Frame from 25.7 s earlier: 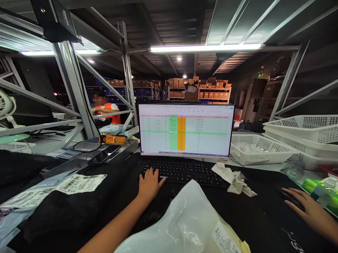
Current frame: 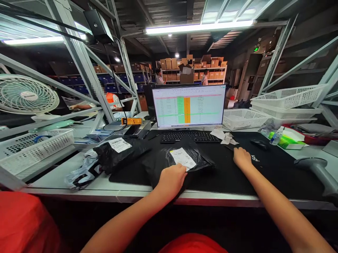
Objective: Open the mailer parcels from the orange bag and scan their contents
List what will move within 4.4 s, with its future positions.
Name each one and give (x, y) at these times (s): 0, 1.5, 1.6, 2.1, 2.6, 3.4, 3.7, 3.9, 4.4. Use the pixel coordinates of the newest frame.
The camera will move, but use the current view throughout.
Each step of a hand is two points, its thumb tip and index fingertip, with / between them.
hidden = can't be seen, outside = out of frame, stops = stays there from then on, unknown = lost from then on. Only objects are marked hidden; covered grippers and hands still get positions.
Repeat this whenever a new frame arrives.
black plastic mailer with white label: (180, 162) (181, 166) (183, 165) (185, 170) (182, 168) (184, 163) (188, 163) (188, 163) (193, 161)
thin black utility knife: (230, 148) (235, 155) stops
pale yellow item in a printed clear bag: hidden (183, 172) (187, 179) (185, 189) (181, 193) (190, 175) (203, 174) (200, 173) (207, 170)
left hand: (185, 173)/(184, 175) (168, 155)/(164, 155) (184, 179)/(180, 170) (173, 225)/(165, 202) (166, 227)/(162, 202) (167, 181)/(167, 167) (171, 167)/(175, 165) (172, 163)/(175, 165) (176, 158)/(179, 163)
right hand: (237, 152)/(235, 150) (194, 188)/(194, 190) (191, 191)/(190, 192) (188, 205)/(185, 205) (195, 196)/(188, 195) (191, 178)/(178, 168) (195, 168)/(190, 166) (197, 176)/(189, 161) (205, 175)/(193, 160)

